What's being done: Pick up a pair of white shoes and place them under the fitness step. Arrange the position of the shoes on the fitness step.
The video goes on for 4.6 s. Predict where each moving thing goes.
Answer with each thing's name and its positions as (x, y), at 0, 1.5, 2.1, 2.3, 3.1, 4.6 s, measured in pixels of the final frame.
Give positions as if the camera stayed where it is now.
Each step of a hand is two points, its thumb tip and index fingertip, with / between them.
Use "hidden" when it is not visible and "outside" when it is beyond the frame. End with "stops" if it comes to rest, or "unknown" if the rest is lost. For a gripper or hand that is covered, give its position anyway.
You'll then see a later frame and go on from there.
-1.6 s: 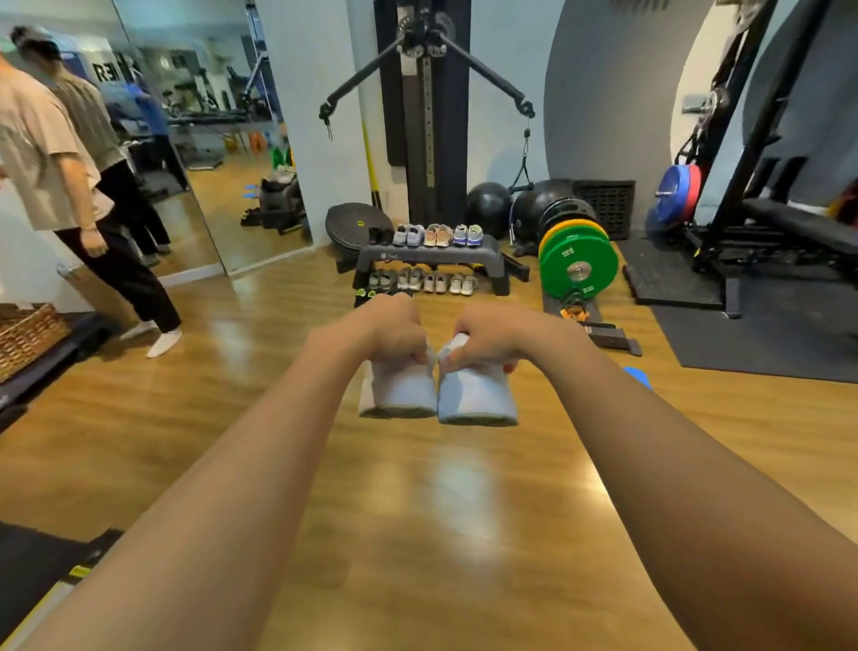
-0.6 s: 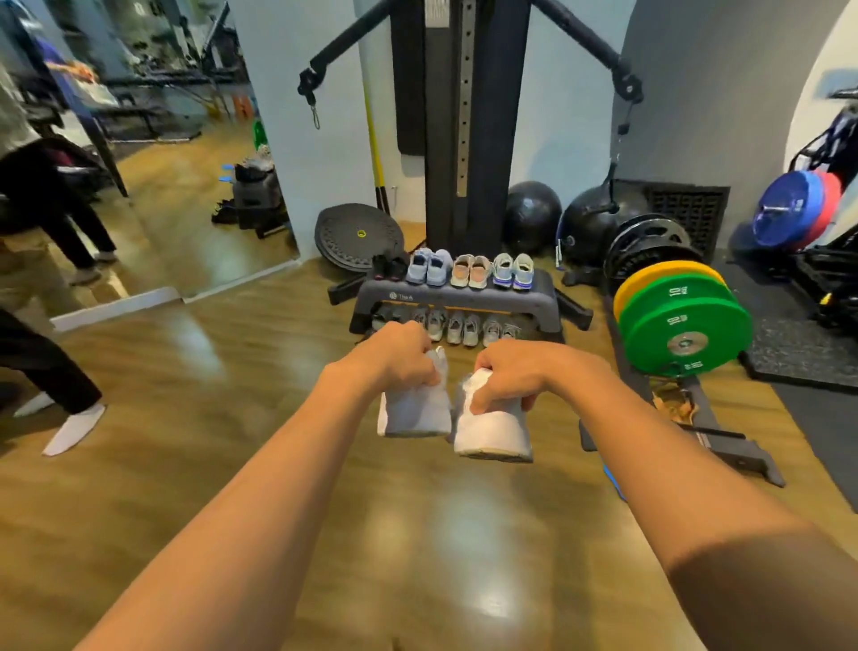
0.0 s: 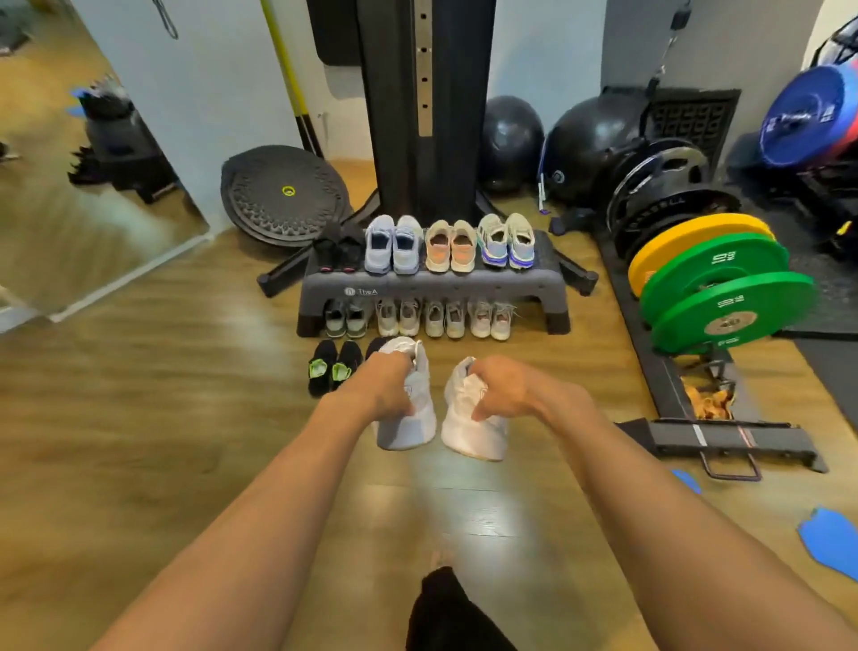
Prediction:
white Puma sneaker (left foot): (408, 400) (423, 359) (421, 348) stops
white Puma sneaker (right foot): (473, 413) (448, 363) (441, 345) stops
left hand: (408, 403)/(403, 385) (417, 380)/(425, 374) (401, 300)/(401, 297) (366, 263)/(364, 257) (325, 258)/(324, 257) (383, 260)/(386, 258)
right hand: (469, 416)/(465, 375) (447, 382)/(440, 379) (405, 296)/(404, 290) (375, 257)/(376, 250) (340, 258)/(338, 257) (402, 261)/(401, 255)

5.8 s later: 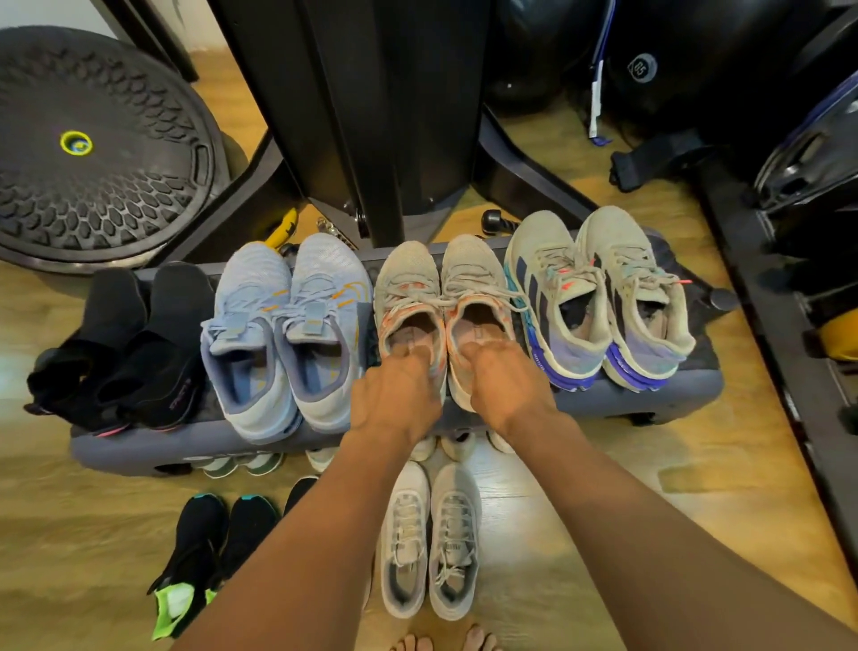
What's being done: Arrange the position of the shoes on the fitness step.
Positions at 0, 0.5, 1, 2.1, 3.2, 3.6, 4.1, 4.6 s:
left hand: (430, 377)/(422, 360) (625, 360)/(595, 334) (592, 360)/(584, 350) (177, 526)/(178, 512) (213, 462)/(211, 447) (312, 447)/(306, 432) (313, 451)/(313, 445) (401, 444)/(405, 426)
right hand: (482, 373)/(465, 350) (641, 357)/(649, 325) (655, 369)/(646, 342) (219, 525)/(221, 497) (241, 468)/(235, 447) (329, 443)/(341, 436) (343, 449)/(345, 438) (424, 439)/(434, 431)

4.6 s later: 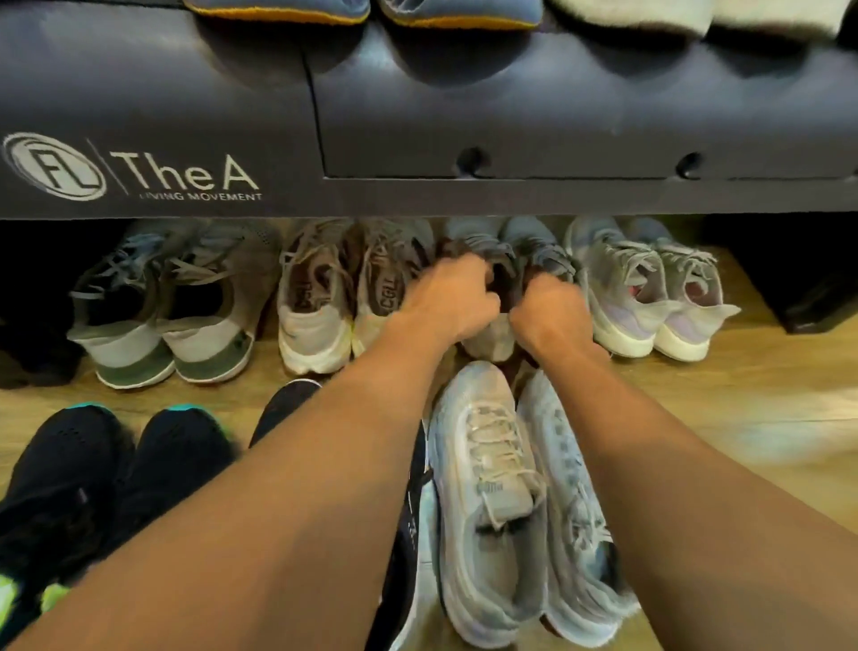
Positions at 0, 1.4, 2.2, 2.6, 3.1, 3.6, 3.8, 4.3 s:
black sneaker with lime lining (left foot): (54, 503) (54, 503) (54, 503) (54, 503) (15, 534) (44, 534) (36, 540) (16, 551)
black sneaker with lime lining (right foot): (172, 470) (172, 470) (172, 470) (172, 470) (144, 521) (170, 518) (161, 523) (103, 546)
left hand: (491, 296)/(488, 281) (548, 302)/(540, 295) (541, 306)/(532, 294) (418, 325)/(410, 304) outside outside outside outside/(60, 618)
right hand: (522, 302)/(532, 296) (640, 311)/(645, 305) (670, 293)/(686, 290) (445, 304)/(444, 278) outside outside/(22, 627) outside/(22, 632) outside/(136, 562)

